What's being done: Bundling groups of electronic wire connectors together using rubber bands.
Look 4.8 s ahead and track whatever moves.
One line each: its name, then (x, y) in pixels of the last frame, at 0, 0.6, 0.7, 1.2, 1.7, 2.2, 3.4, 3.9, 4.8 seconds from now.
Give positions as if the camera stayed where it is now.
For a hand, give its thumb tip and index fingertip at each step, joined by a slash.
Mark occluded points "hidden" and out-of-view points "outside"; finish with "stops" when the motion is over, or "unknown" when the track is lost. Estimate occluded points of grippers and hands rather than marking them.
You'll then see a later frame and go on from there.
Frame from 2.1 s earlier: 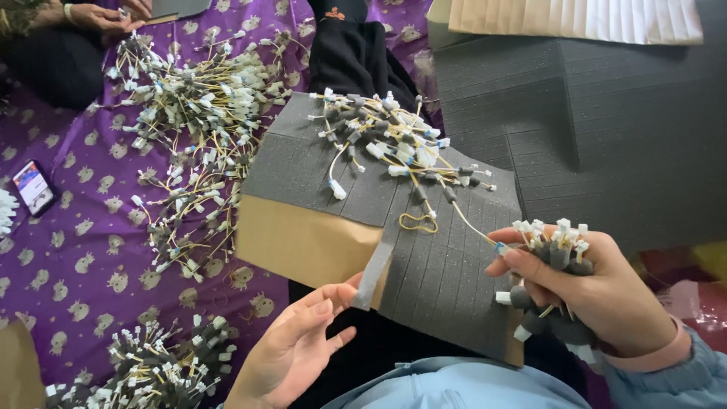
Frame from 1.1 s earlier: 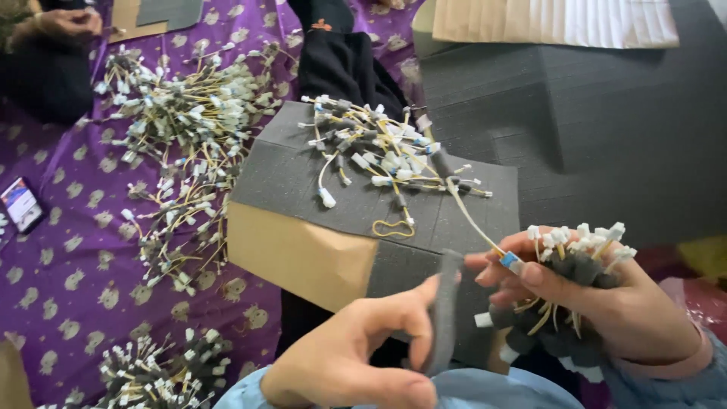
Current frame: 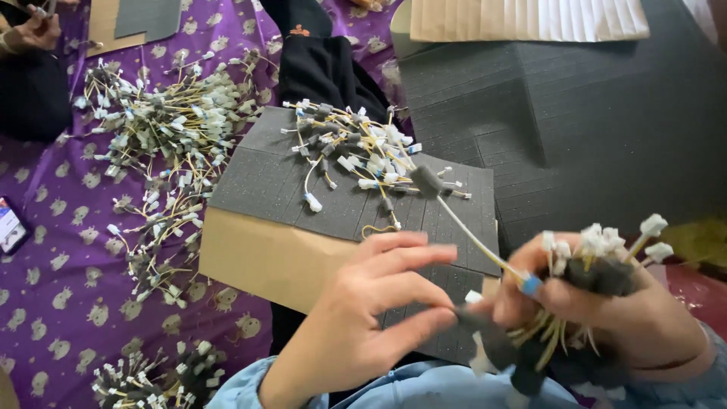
bunch of foam-wrapped wire connectors: (574, 307) (554, 310) (553, 310) (533, 314) (533, 315) (517, 315) (513, 307) (526, 307) (540, 304)
gray foam strip: (479, 327) (458, 282) (459, 282) (451, 280) (451, 280) (435, 238) (435, 247) (440, 265) (451, 291)
yellow wire with white connectors: (457, 220) (416, 225) (415, 226) (410, 228) (383, 244) (369, 248) (419, 306) (403, 294) (420, 307)
left hand: (444, 326)/(446, 317) (454, 307)/(429, 313) (458, 308)/(429, 313) (450, 297)/(423, 308) (439, 310)/(438, 266) (427, 268)/(410, 208) (447, 252)/(434, 253) (459, 298)/(453, 283) (452, 330)/(461, 277)
right hand: (545, 287)/(515, 294) (491, 300)/(503, 283) (489, 305)/(501, 285) (471, 326)/(491, 297) (476, 312)/(482, 291) (468, 328)/(467, 306) (466, 351)/(460, 339) (482, 324)/(483, 291) (485, 318)/(488, 283)

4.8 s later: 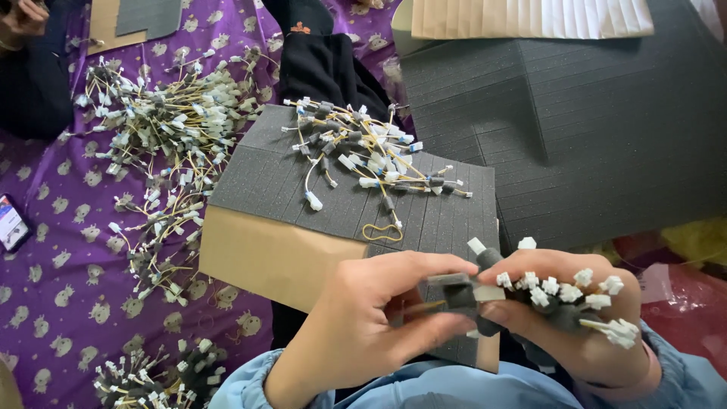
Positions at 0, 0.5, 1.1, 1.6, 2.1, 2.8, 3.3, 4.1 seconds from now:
bunch of foam-wrapped wire connectors: (548, 304) (545, 301) (547, 296) (545, 301) (543, 297) (528, 299) (559, 280) (575, 259)
gray foam strip: (457, 291) (464, 293) (471, 293) (475, 295) (476, 287) hidden hidden hidden
yellow wire with white connectors: (425, 307) (432, 304) (439, 302) (464, 295) (489, 288) hidden hidden hidden
left hand: (458, 331)/(467, 277) (460, 327)/(470, 283) (471, 337)/(472, 269) (471, 315)/(474, 271) (456, 311)/(464, 292) (474, 293)/(492, 270) (375, 202)/(371, 181) (392, 292)/(369, 264)
right hand: (491, 318)/(494, 283) (495, 312)/(496, 291) (496, 283)/(497, 275) (504, 277)/(497, 267) (504, 280)/(496, 270) (489, 310)/(503, 295) (525, 257)/(513, 246) (530, 235)/(542, 211)

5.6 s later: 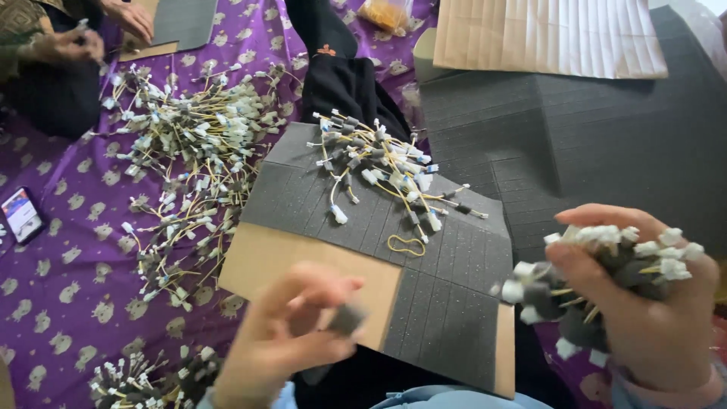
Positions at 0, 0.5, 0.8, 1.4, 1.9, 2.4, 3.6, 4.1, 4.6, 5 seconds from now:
bunch of foam-wrapped wire connectors: (596, 290) (542, 307) (534, 319) (528, 328) (525, 335) (527, 328) (520, 335) (534, 329) stops
gray foam strip: (346, 319) (445, 321) (456, 293) (460, 290) (450, 296) (434, 281) (427, 273) (426, 296) (446, 324) (441, 324)
yellow wire with white connectors: (534, 252) (454, 265) (414, 260) (409, 248) (402, 277) (387, 278) (419, 342) (468, 328) (412, 334) (404, 339)
left hand: (346, 347)/(343, 303) (440, 335)/(418, 281) (451, 311)/(416, 268) (459, 309)/(420, 267) (459, 321)/(421, 240) (439, 333)/(390, 209) (444, 295)/(419, 309) (458, 334)/(460, 326) (452, 354)/(462, 309) (455, 361)/(461, 309)
right hand: (556, 259)/(572, 220) (511, 273)/(505, 264) (504, 290)/(500, 285) (490, 310)/(500, 308) (488, 319)/(500, 317) (468, 347)/(478, 334) (488, 393)/(468, 366) (471, 355)/(480, 320) (474, 344)/(487, 320) (485, 343)/(487, 316)

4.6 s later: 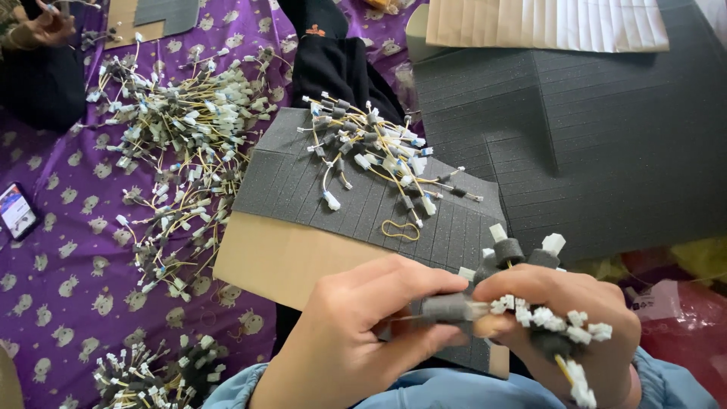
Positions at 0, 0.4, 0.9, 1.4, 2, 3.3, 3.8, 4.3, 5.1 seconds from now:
bunch of foam-wrapped wire connectors: (540, 312) (540, 310) (536, 308) (538, 307) (537, 311) (503, 285) (524, 295) (521, 299) (552, 258)
left hand: (449, 339)/(460, 293) (453, 346)/(459, 292) (450, 347)/(458, 288) (452, 351)/(461, 291) (452, 347)/(451, 291) (473, 280)/(478, 274) (505, 327)/(476, 317) (497, 343)/(503, 328) (301, 148)/(299, 146)
right hand: (473, 328)/(486, 302) (484, 326)/(486, 299) (477, 329)/(480, 303) (484, 325)/(488, 301) (485, 325)/(485, 302) (477, 259)/(467, 238) (506, 284)/(497, 238) (473, 295)/(428, 282) (512, 232)/(485, 195)

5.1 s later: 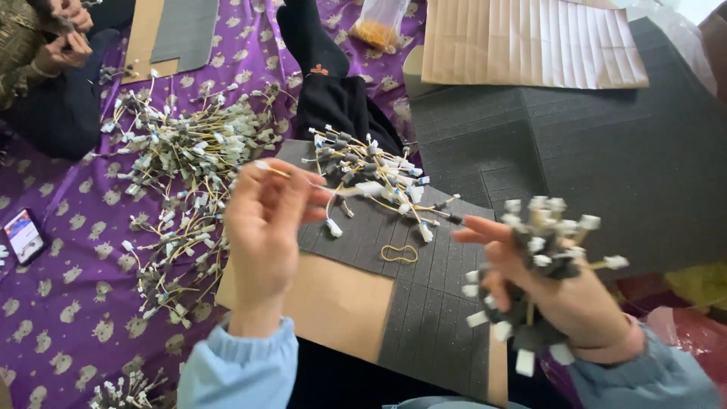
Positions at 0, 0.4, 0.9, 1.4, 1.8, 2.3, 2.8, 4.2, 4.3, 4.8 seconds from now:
bunch of foam-wrapped wire connectors: (534, 278) (539, 274) (558, 282) (551, 287) (539, 303) (540, 303) (533, 304) (519, 280) (514, 281) (515, 293)
gray foam strip: hidden hidden (392, 315) (392, 315) (392, 315) (392, 315) (392, 315) (411, 270) (402, 275) (268, 304)
yellow wire with white connectors: (318, 185) (434, 266) (484, 246) (481, 260) (474, 279) (472, 279) (470, 281) hidden hidden (393, 289)
left hand: (302, 177)/(300, 175) (399, 323)/(392, 261) (377, 364)/(382, 344) (378, 357)/(377, 360) (377, 352)/(377, 349) (379, 351)/(384, 342) (379, 357)/(381, 346) (362, 310)/(368, 301) (357, 277)/(374, 287) (273, 292)/(270, 279)
right hand: (497, 254)/(471, 219) (499, 254)/(476, 246) (531, 252)/(510, 256) (526, 267)/(502, 264) (507, 286)/(471, 278) (506, 287)/(472, 278) (505, 286)/(472, 279) (567, 300)/(509, 269) (544, 305)/(486, 270) (471, 269)/(452, 257)

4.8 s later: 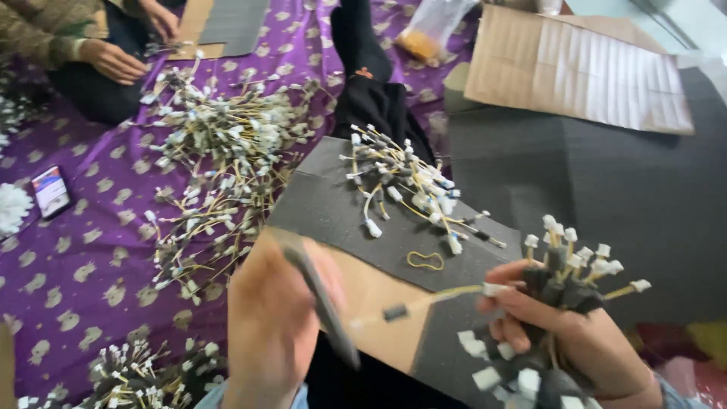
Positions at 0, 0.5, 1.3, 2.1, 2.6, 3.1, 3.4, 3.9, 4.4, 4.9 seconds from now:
bunch of foam-wrapped wire connectors: (551, 324) (525, 334) (524, 352) (499, 369) (515, 362) (551, 354) (560, 374) (559, 374) (550, 375) (551, 366)
gray foam strip: (321, 301) (475, 305) (464, 299) (448, 296) (461, 300) (497, 297) (488, 299) (486, 313) (473, 330) (473, 337)
yellow wire with white connectors: (423, 302) (405, 268) (423, 258) (385, 288) (430, 346) (473, 339) (428, 327) (436, 327) (432, 332) (424, 339)
left hand: (324, 290)/(324, 276) (467, 322)/(453, 326) (461, 311)/(438, 319) (458, 325)/(446, 261) (459, 314)/(434, 311) (470, 323)/(477, 305) (473, 328)/(478, 318) (471, 358)/(480, 329) (463, 359)/(473, 325) (455, 363)/(471, 329)
right hand: (508, 294)/(487, 278) (495, 284)/(481, 324) (482, 306)/(475, 325) (464, 355)/(467, 337) (454, 383)/(472, 350) (503, 337)/(483, 311) (493, 353)/(491, 325) (496, 353)/(496, 319) (489, 356)/(486, 324) (483, 353)/(486, 330)

